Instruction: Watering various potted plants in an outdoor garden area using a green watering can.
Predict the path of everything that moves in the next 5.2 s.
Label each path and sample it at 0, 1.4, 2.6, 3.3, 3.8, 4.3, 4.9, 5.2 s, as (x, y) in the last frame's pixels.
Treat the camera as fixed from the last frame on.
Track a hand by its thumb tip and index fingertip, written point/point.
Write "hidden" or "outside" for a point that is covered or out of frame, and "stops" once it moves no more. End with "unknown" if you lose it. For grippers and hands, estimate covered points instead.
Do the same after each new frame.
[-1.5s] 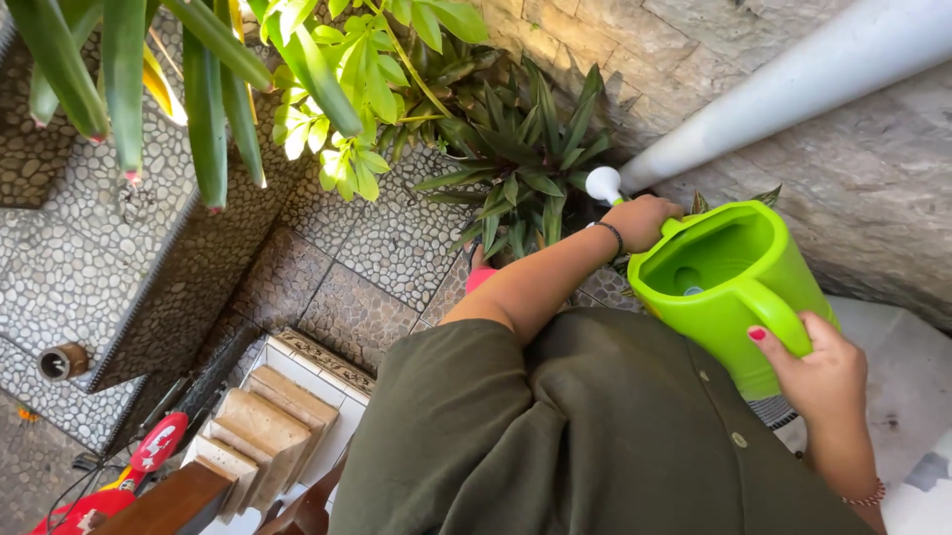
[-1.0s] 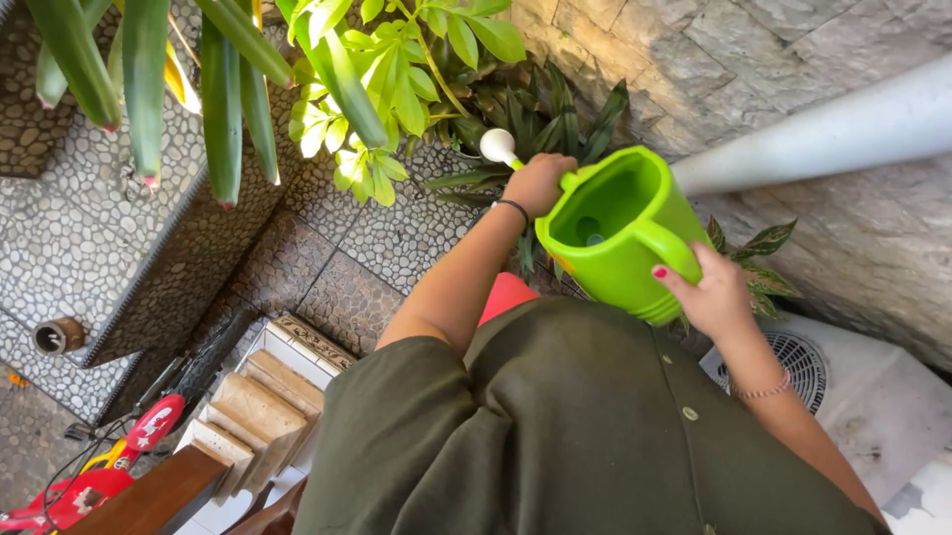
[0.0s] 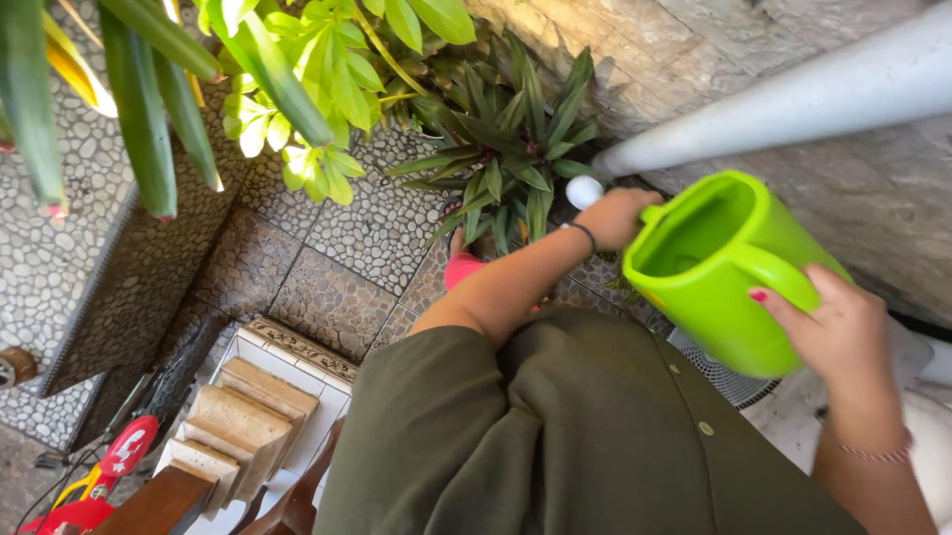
green watering can: (732, 270) (735, 309) (651, 215) (609, 234) (601, 307) (558, 267) (645, 324) (717, 389)
left hand: (651, 226)/(664, 213) (629, 273)/(651, 226) (527, 144)/(567, 96) (538, 154)/(537, 141) (550, 241)/(571, 234) (493, 217)/(517, 209) (592, 260)/(610, 256) (676, 321)/(695, 316)
right hand: (757, 295)/(797, 298) (773, 333)/(796, 322) (698, 309)/(717, 291) (652, 375)/(674, 351) (599, 363)/(623, 371) (538, 324)/(562, 324) (628, 389)/(651, 373) (692, 447)/(715, 442)

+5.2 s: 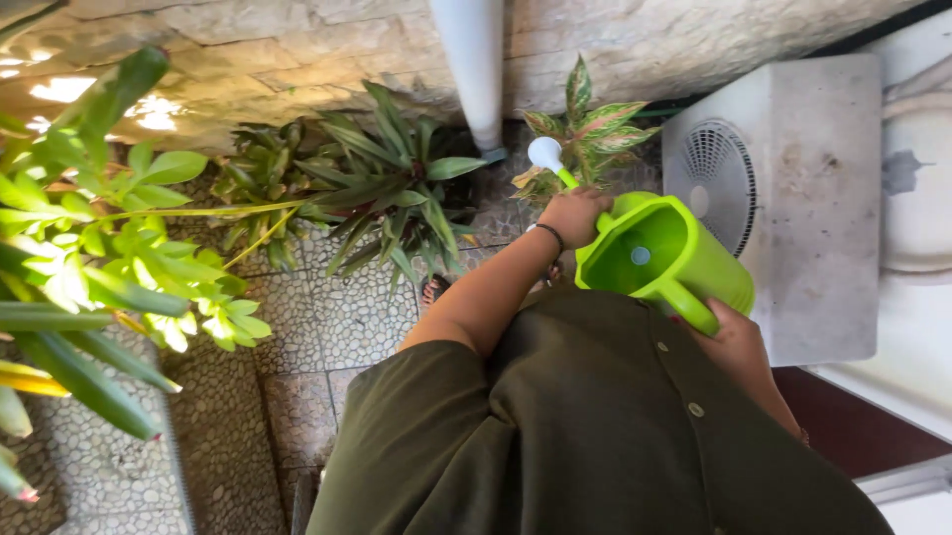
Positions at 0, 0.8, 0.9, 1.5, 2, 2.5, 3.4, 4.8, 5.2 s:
green watering can: (660, 259) (605, 215) (566, 213) (430, 208) (537, 199) (592, 216) (496, 204) (464, 210) (580, 201)
left hand: (593, 227)/(607, 211) (539, 220)/(539, 201) (507, 232)/(505, 212) (386, 249)/(384, 226) (468, 210)/(476, 186) (529, 225)/(530, 201) (434, 236)/(438, 214) (413, 253)/(411, 229) (508, 208)/(515, 180)
right hand: (663, 327)/(687, 306) (644, 263)/(663, 247) (613, 254)/(630, 235) (476, 247)/(482, 229) (592, 258)/(590, 224) (632, 270)/(641, 243) (556, 254)/(545, 231) (528, 248)/(517, 231) (635, 258)/(633, 228)

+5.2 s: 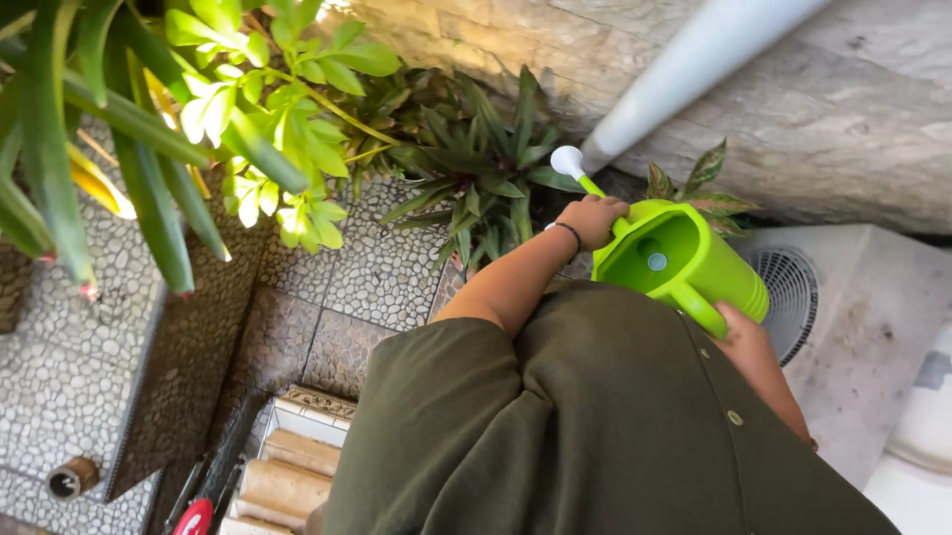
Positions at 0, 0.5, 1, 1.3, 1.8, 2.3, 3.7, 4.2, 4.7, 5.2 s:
green watering can: (677, 259) (632, 240) (548, 225) (614, 223) (667, 257) (554, 228) (586, 235) (616, 200) (611, 211) (559, 202)
left hand: (610, 234)/(627, 213) (557, 243)/(566, 221) (479, 252)/(483, 234) (543, 222)/(553, 201) (601, 241)/(611, 220) (488, 260)/(490, 240) (520, 263)/(521, 244) (540, 208)/(550, 191) (545, 195)/(561, 178) (489, 196)/(503, 180)
right hand: (700, 331)/(710, 303) (664, 303)/(670, 286) (602, 271)/(595, 256) (648, 290)/(651, 267) (688, 320)/(700, 301) (605, 274)/(596, 255) (643, 277)/(634, 262) (659, 262)/(656, 238) (632, 275)/(640, 242) (586, 268)/(585, 237)

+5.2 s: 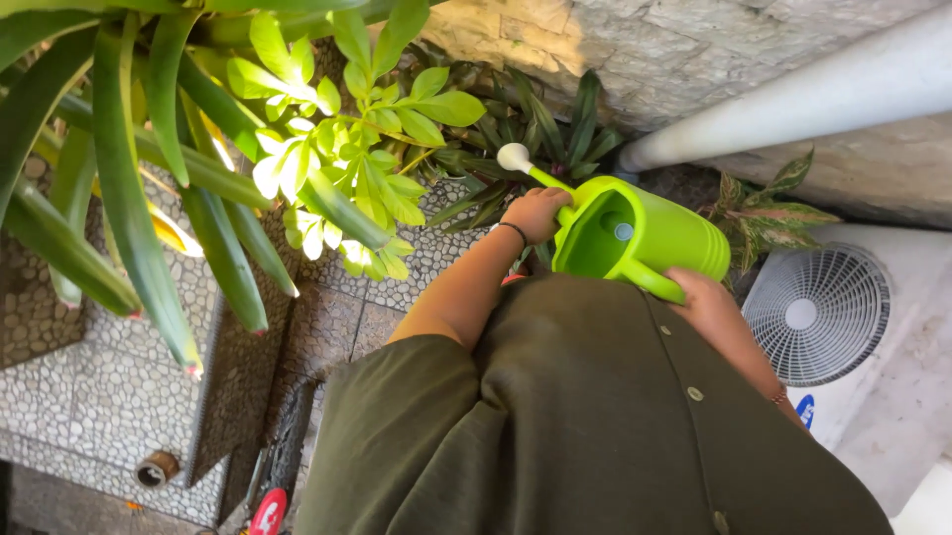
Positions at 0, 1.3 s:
green watering can: (635, 233) (819, 376)
left hand: (557, 223)/(572, 205) (771, 327)/(794, 314)
right hand: (665, 305)/(664, 273) (818, 456)/(837, 426)

